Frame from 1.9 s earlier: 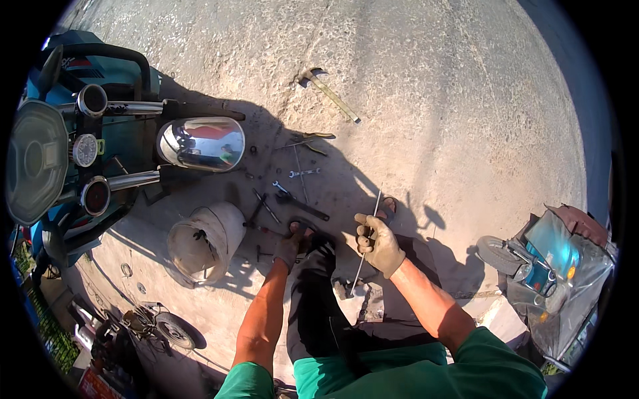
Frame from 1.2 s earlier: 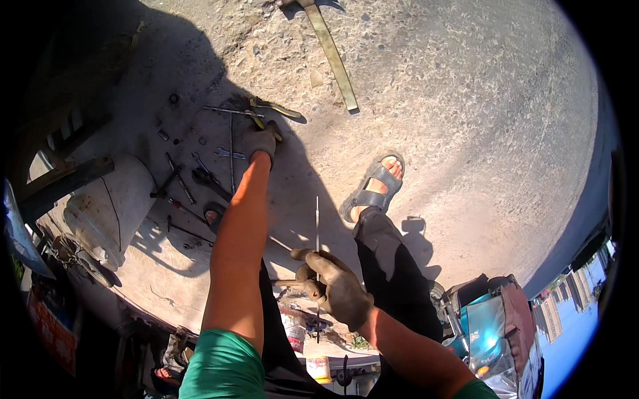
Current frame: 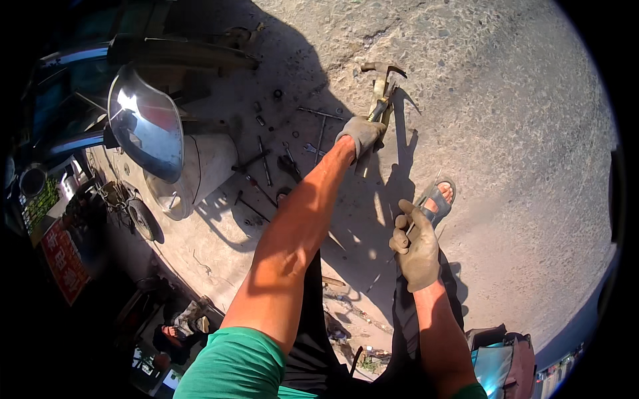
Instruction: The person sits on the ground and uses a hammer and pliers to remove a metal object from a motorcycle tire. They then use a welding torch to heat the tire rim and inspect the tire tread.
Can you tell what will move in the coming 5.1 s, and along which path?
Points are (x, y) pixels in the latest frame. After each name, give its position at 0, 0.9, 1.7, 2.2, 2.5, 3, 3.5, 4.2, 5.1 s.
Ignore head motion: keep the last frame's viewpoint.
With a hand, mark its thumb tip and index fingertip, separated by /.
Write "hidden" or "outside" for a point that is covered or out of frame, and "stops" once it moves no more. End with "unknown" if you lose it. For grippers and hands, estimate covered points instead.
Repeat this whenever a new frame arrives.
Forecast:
claw hammer with pale handle: (377, 108) (285, 312) (298, 353) (282, 332) (269, 325) (180, 285) (162, 259) (166, 252) (166, 252)
yellow and black pliers: (382, 108) (281, 320) (295, 355) (235, 325) (208, 308) (176, 284) (161, 257) (161, 247) (161, 247)
long thin metal rod: (401, 242) (449, 216) (416, 227) (244, 177) (192, 193) (159, 203) (139, 193) (158, 207) (185, 257)
left hand: (375, 136)/(377, 138) (301, 328)/(301, 324) (310, 356)/(314, 357) (291, 342)/(297, 345) (270, 328)/(278, 330) (179, 286)/(182, 286) (159, 259)/(162, 258) (169, 257)/(172, 255) (181, 291)/(184, 287)
right hand: (416, 210)/(400, 206) (344, 300)/(352, 282) (323, 288)/(331, 282) (184, 235)/(192, 234) (156, 240)/(162, 239) (131, 235)/(135, 233) (120, 223)/(123, 222) (136, 238)/(140, 235) (130, 215)/(130, 212)

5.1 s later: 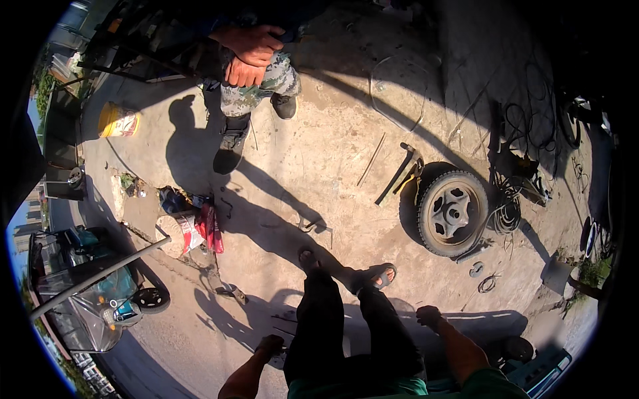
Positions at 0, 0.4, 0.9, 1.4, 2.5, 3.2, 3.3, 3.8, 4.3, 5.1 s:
left hand: (282, 338)/(283, 339) (262, 333)/(265, 336) (213, 315)/(219, 316) (176, 274)/(184, 276) (119, 236)/(126, 240) (117, 227)/(124, 232) (116, 224)/(123, 229) (115, 218)/(122, 223) (115, 211)/(122, 217) (115, 206)/(122, 212)
right hand: (415, 314)/(414, 316) (403, 277)/(402, 277) (253, 224)/(257, 225) (210, 157)/(216, 161) (128, 60)/(130, 57) (135, 50)/(138, 46) (135, 49)/(139, 45) (127, 54)/(130, 52) (117, 64)/(120, 62) (117, 67)/(119, 66)

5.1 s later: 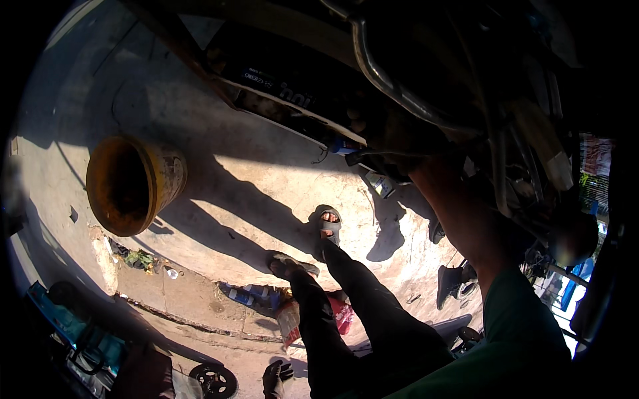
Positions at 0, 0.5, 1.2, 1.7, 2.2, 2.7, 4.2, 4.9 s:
right hand: (348, 116)/(344, 109) (351, 115)/(347, 123) (347, 109)/(344, 111) (365, 144)/(359, 151) (366, 151)/(369, 152) (343, 117)/(345, 115) (347, 155)/(343, 148) (333, 122)/(329, 116)

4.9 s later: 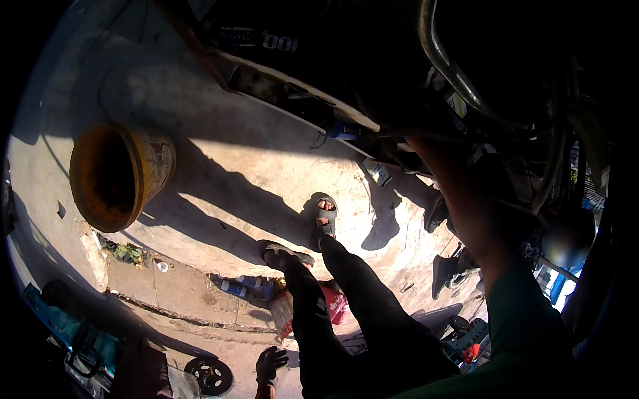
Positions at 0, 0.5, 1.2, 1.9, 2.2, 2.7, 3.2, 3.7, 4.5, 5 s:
right hand: (343, 104)/(338, 98) (316, 80)/(319, 82) (347, 86)/(345, 73) (354, 55)/(349, 48) (308, 58)/(311, 50) (326, 61)/(330, 46) (335, 50)/(347, 34) (323, 33)/(332, 16) (337, 48)/(341, 41) (332, 49)/(336, 40)

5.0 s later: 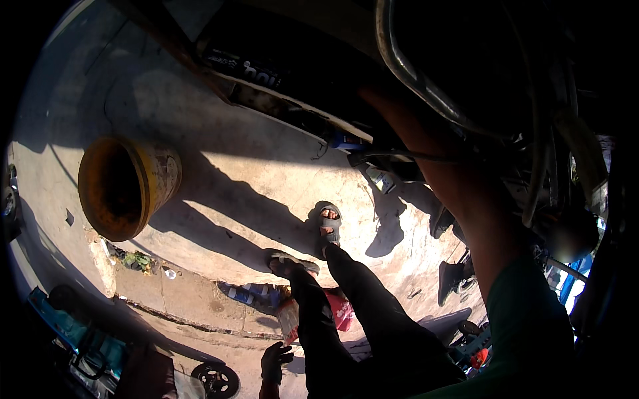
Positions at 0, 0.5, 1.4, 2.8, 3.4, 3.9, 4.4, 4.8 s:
left hand: (275, 348)/(280, 345) (274, 349)/(279, 345) (277, 347)/(282, 344) (259, 344)/(261, 337) (259, 324)/(258, 317) (411, 293)/(397, 288) (470, 311)/(463, 309) (469, 322)/(464, 319)
right hand: (328, 60)/(331, 50) (349, 68)/(352, 61) (360, 88)/(363, 88) (360, 122)/(363, 138) (455, 266)/(443, 267) (489, 307)/(485, 292) (474, 321)/(471, 313) (472, 327)/(470, 318)

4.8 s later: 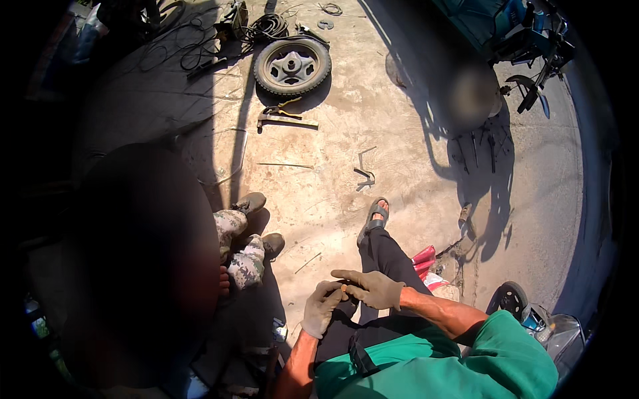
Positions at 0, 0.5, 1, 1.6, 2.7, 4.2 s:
yellow and black pliers: (284, 110) (284, 110) (284, 110) (284, 110) (278, 111) (285, 72)
small copper-coloured metal piece: (344, 288) (366, 186) (269, 101) (223, 92) (244, 91) (270, 73)
left hand: (340, 291)/(341, 286) (367, 189)/(366, 190) (267, 99)/(272, 104) (221, 90)/(225, 93) (244, 89)/(246, 91) (270, 73)/(271, 71)
right hand: (347, 289)/(336, 272) (373, 180)/(361, 173) (336, 99)/(334, 103) (295, 65)/(296, 73) (280, 115)/(285, 115) (288, 79)/(286, 82)

